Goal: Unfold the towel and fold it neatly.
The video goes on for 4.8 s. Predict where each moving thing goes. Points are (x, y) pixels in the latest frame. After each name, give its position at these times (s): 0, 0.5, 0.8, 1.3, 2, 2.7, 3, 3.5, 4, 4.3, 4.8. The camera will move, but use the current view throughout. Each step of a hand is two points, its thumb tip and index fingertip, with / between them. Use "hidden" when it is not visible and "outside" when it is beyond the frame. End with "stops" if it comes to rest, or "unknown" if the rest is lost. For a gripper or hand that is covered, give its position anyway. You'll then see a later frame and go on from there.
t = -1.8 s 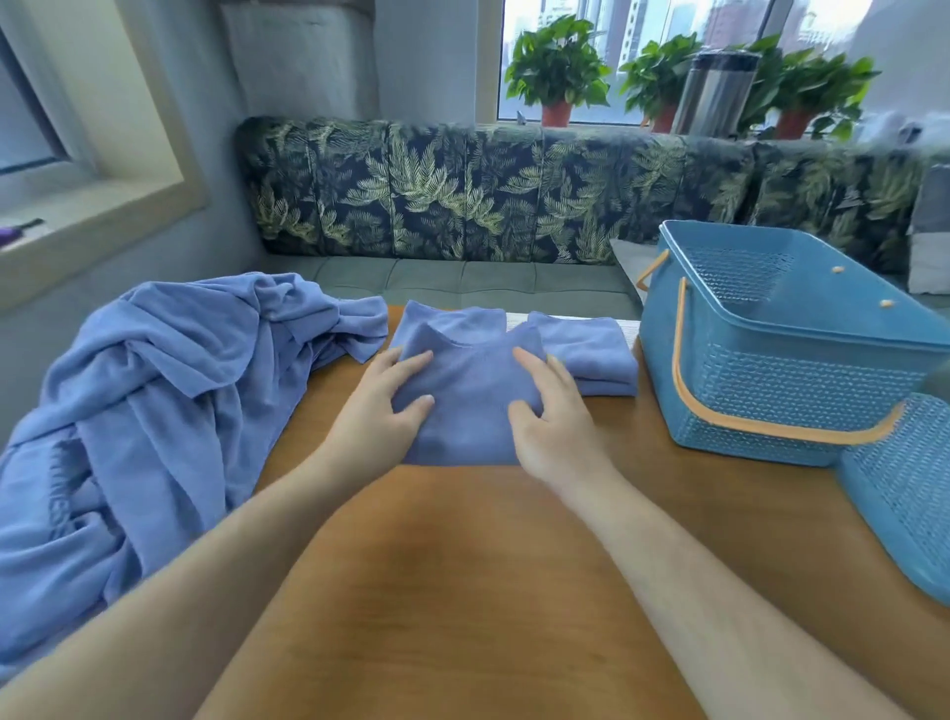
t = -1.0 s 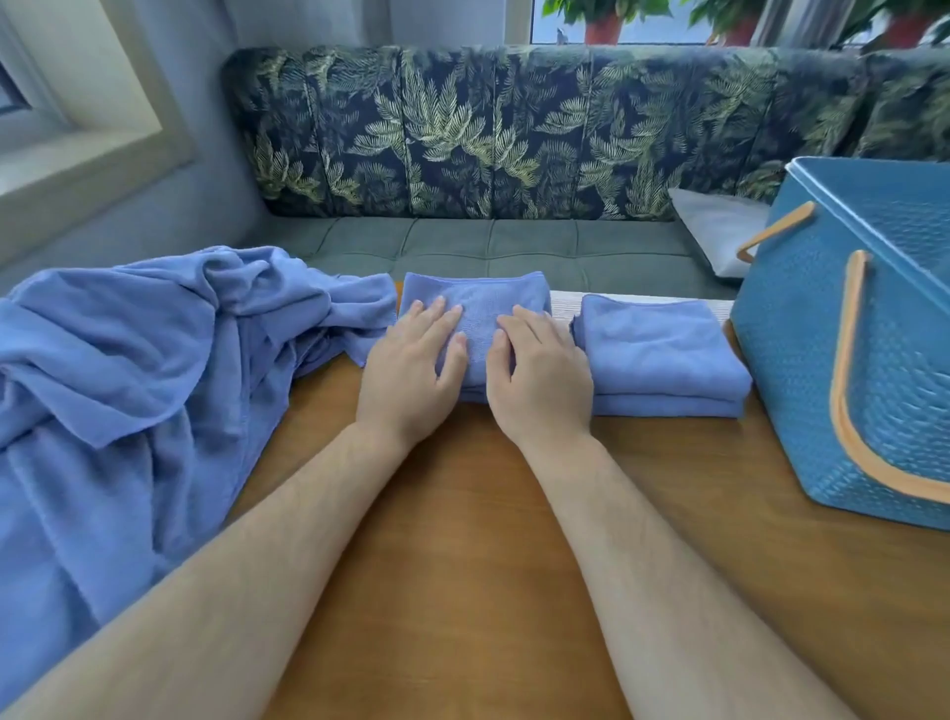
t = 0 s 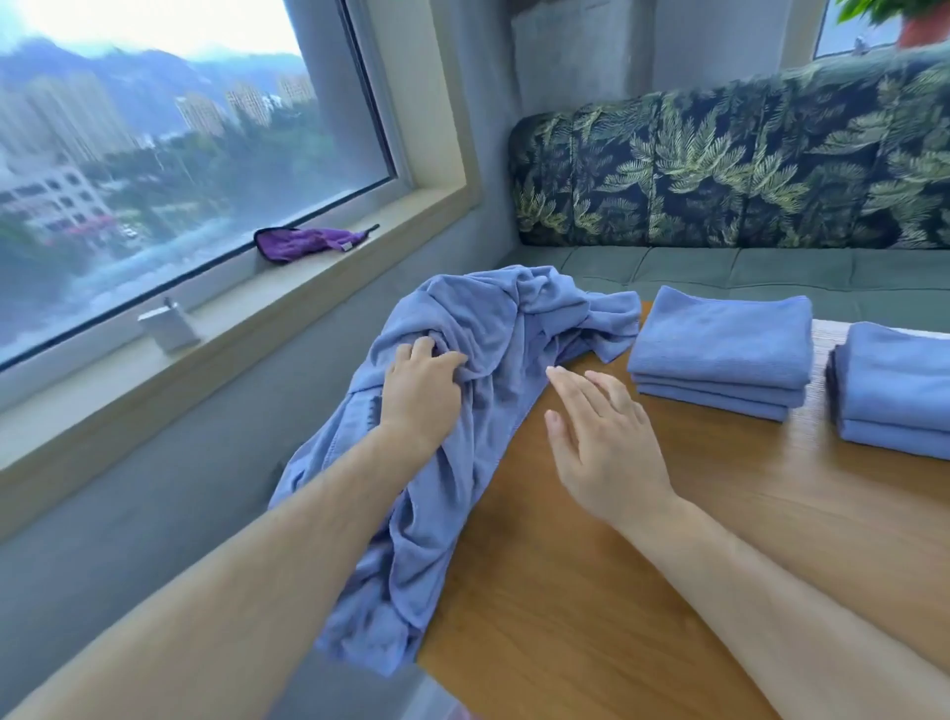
blue towel: (453, 356) (497, 357) (511, 380) (566, 487) (569, 489) (602, 541) (654, 663) (617, 657) (651, 678) (664, 713) (698, 583)
left hand: (447, 375)/(460, 361) (561, 417)/(573, 393) (552, 433)/(546, 430) (556, 450)/(565, 442) (548, 443)/(530, 430) (563, 503)/(550, 505) (597, 589)/(571, 597) (512, 574)/(485, 584) (494, 521)/(472, 503) (486, 540)/(484, 518) (516, 190)/(494, 195)
right hand: (557, 415)/(557, 373) (592, 431)/(560, 425) (565, 456)/(557, 447) (574, 440)/(576, 426) (603, 407)/(614, 417) (656, 498)/(664, 503) (742, 629)/(765, 685) (703, 658)/(685, 646) (830, 697)/(859, 637) outside/(859, 693) outside

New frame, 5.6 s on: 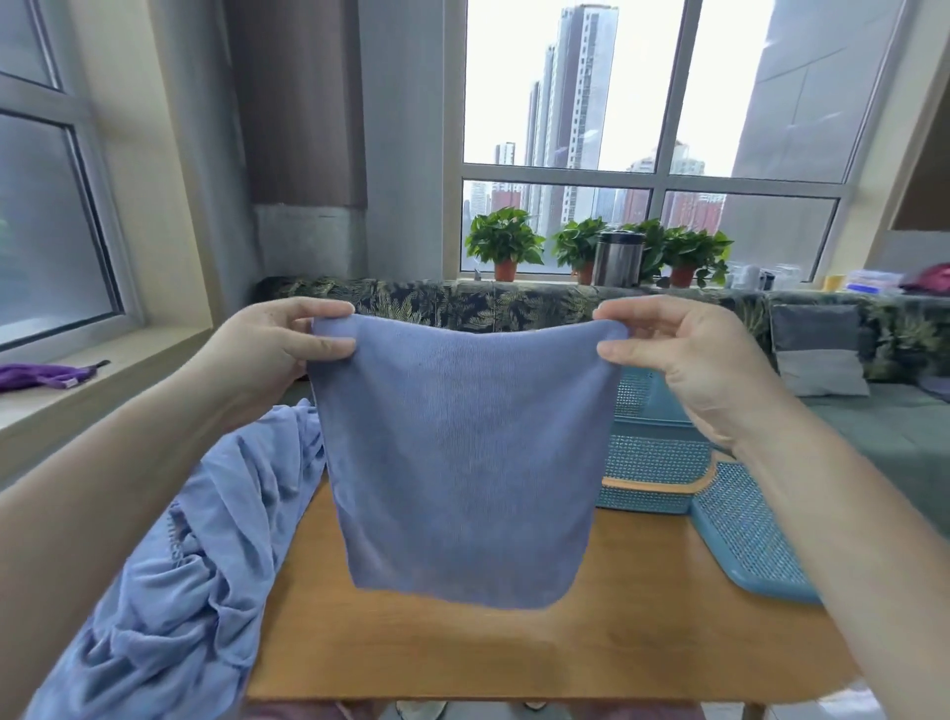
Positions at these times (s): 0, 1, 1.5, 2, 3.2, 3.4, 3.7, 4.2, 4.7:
blue towel: (466, 460) (468, 514) (466, 555) (466, 563) (471, 625) (471, 624) (465, 619) stops
left hand: (361, 352)/(355, 319) (370, 543)/(362, 550) (377, 583)/(365, 609) (407, 600)/(399, 614) (459, 600)/(445, 560) (430, 533)/(411, 506) (406, 530)/(392, 526) (391, 525)/(391, 524) (382, 526)/(385, 507)
right hand: (599, 352)/(600, 315) (571, 542)/(569, 549) (566, 588)/(572, 614) (544, 603)/(546, 597) (493, 594)/(496, 557) (505, 536)/(506, 512) (531, 535)/(536, 532) (542, 524)/(541, 519) (537, 516)/(559, 534)

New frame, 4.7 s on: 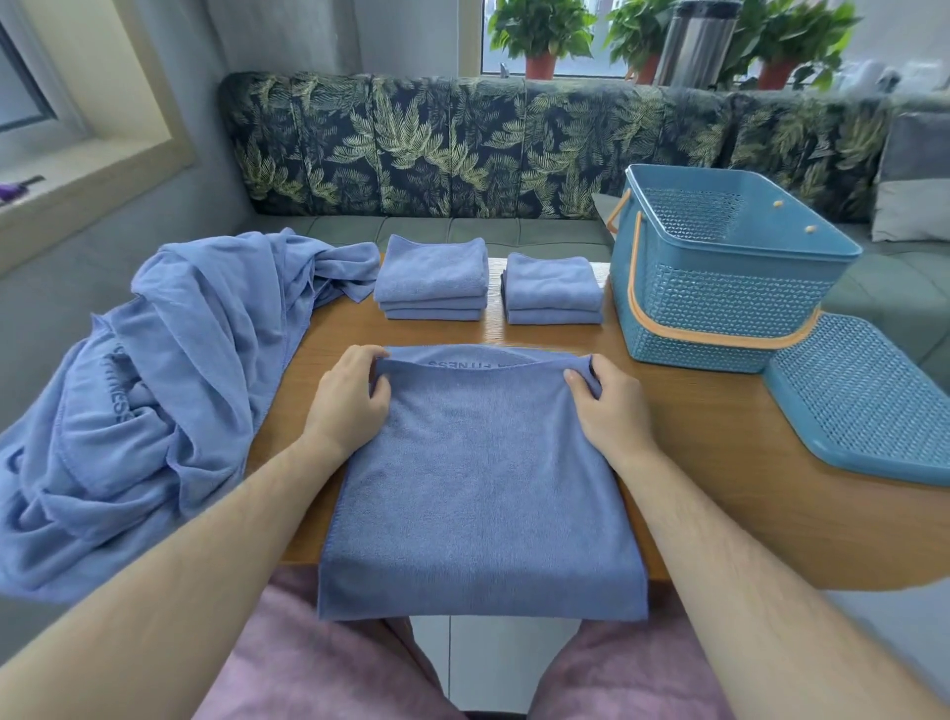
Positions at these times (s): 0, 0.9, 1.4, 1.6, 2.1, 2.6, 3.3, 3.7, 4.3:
blue towel: (484, 478) (484, 481) (481, 484) (482, 483) (482, 482) (477, 361) (482, 323) (485, 279) (483, 412)
left hand: (381, 379)/(385, 357) (379, 370)/(383, 367) (372, 374)/(371, 371) (373, 371)/(371, 370) (367, 367)/(359, 376) (307, 161)/(262, 171) (273, 79)/(279, 100) (303, 111)/(317, 132) (345, 450)/(347, 460)
right hand: (573, 373)/(601, 395) (585, 368)/(578, 365) (580, 383)/(580, 370) (584, 367)/(585, 385) (586, 368)/(592, 373) (667, 188)/(669, 194) (715, 86)/(707, 111) (674, 135)/(656, 142) (615, 462)/(617, 464)

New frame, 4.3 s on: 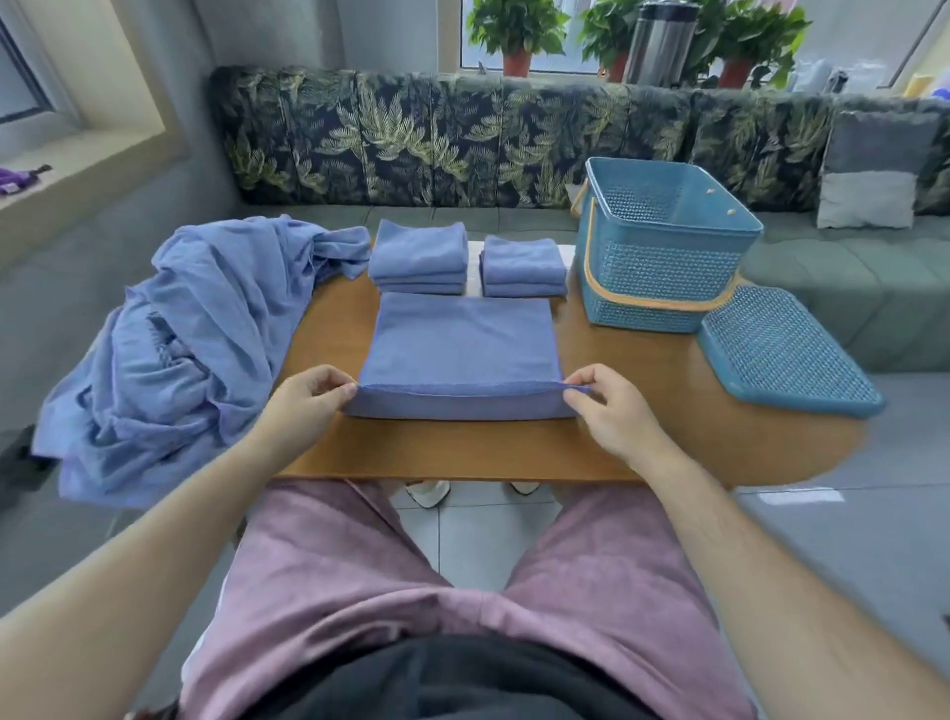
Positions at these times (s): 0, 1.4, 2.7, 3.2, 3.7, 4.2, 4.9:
blue towel: (463, 356) (474, 369) (485, 379) (490, 383) (484, 402) (485, 393) (477, 375)
left hand: (352, 389)/(354, 397) (434, 316)/(426, 300) (489, 369)/(473, 359) (477, 398)/(483, 362) (436, 479)/(470, 454) (435, 376)/(448, 378) (464, 349)/(464, 328)
right hand: (568, 395)/(568, 394) (533, 328)/(531, 312) (522, 374)/(554, 355) (485, 462)/(522, 421) (534, 477)/(513, 459) (529, 382)/(526, 379) (500, 337)/(495, 317)

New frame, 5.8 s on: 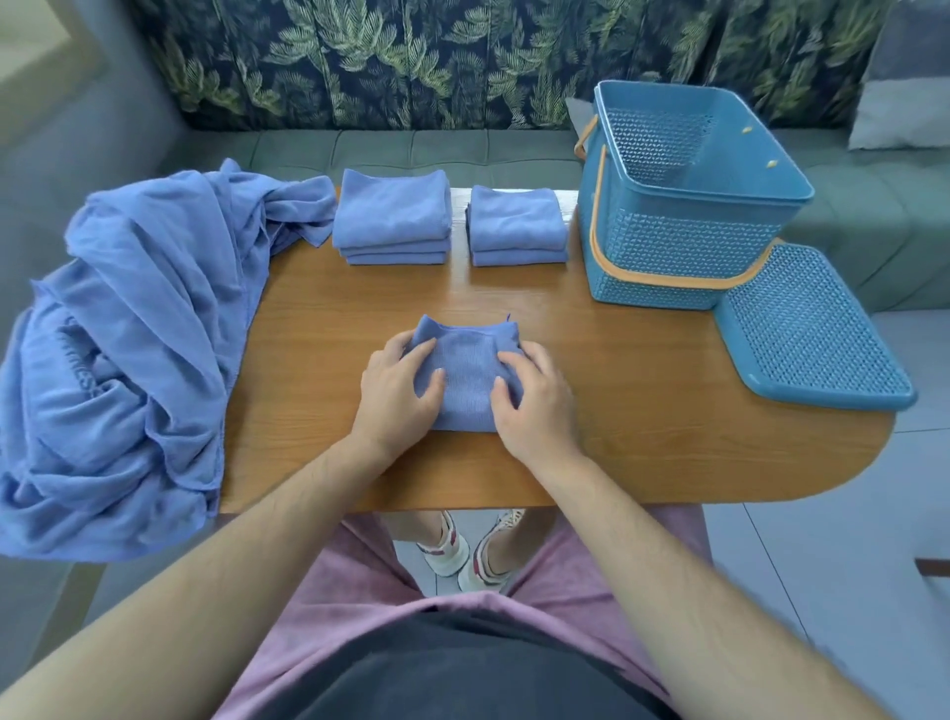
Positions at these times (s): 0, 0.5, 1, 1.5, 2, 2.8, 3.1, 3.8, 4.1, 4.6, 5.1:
blue towel: (468, 376) (497, 207) (511, 211) (517, 209) stops
blue towel: hidden hidden hidden hidden hidden (140, 226) (166, 219) (335, 348) (337, 347) (284, 236) (347, 133)
left hand: (440, 375)/(429, 350) (472, 215)/(465, 169) (501, 194)/(494, 184) (509, 210)/(505, 193) (341, 215)/(342, 203) (162, 273)/(165, 284) (174, 260)/(179, 278) (320, 362)/(318, 367) (329, 362)/(314, 369) (96, 112)/(72, 129) outside
right hand: (502, 385)/(503, 363) (542, 213)/(531, 194) (528, 192)/(529, 182) (520, 210)/(524, 196) (358, 217)/(359, 216) (177, 235)/(186, 260) (215, 247)/(227, 256) (369, 339)/(389, 330) (366, 332)/(377, 339) (379, 134)/(401, 148) outside

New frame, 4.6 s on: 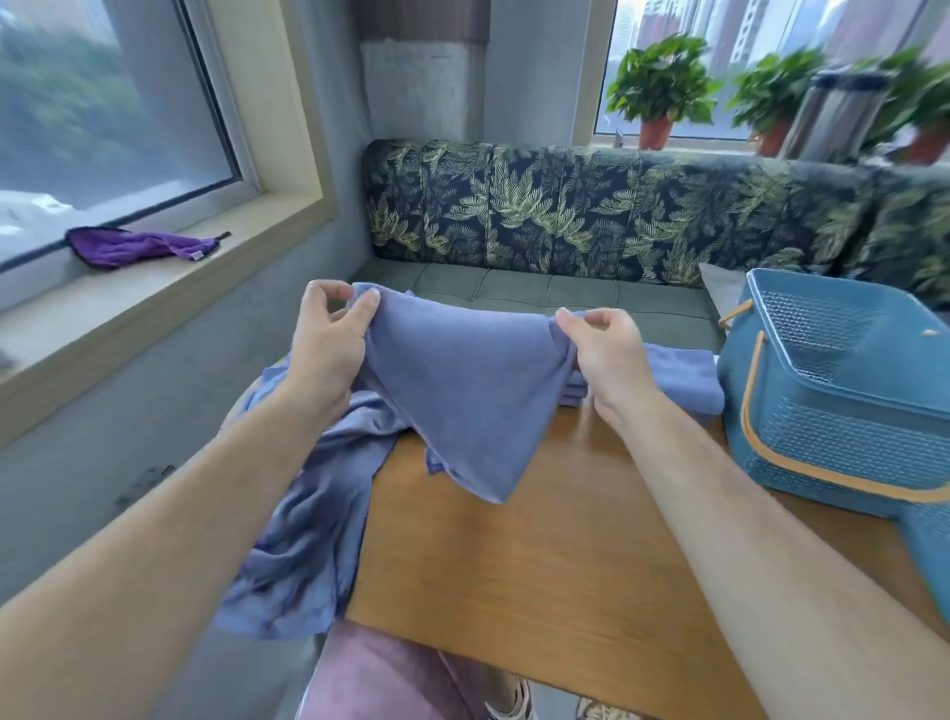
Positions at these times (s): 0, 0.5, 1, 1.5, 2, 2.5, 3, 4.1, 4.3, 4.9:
blue towel: (468, 379) (550, 319) (597, 425) (658, 405) (614, 383) (612, 388) (586, 484) (583, 549) (580, 558) (581, 547)
left hand: (374, 283)/(356, 292) (416, 179)/(406, 155) (491, 224)/(472, 213) (507, 240)/(500, 199) (502, 217)/(516, 218) (490, 356)/(498, 355) (481, 480)/(485, 476) (560, 562)/(553, 519) (560, 493)/(555, 466) (512, 480)/(519, 468)
right hand: (560, 308)/(574, 319) (713, 218)/(685, 159) (814, 244)/(801, 236) (920, 253)/(893, 242) (806, 253)/(781, 240) (757, 408)/(742, 398) (704, 548)/(695, 546) (611, 569)/(625, 533) (633, 505)/(633, 482) (670, 513)/(670, 504)

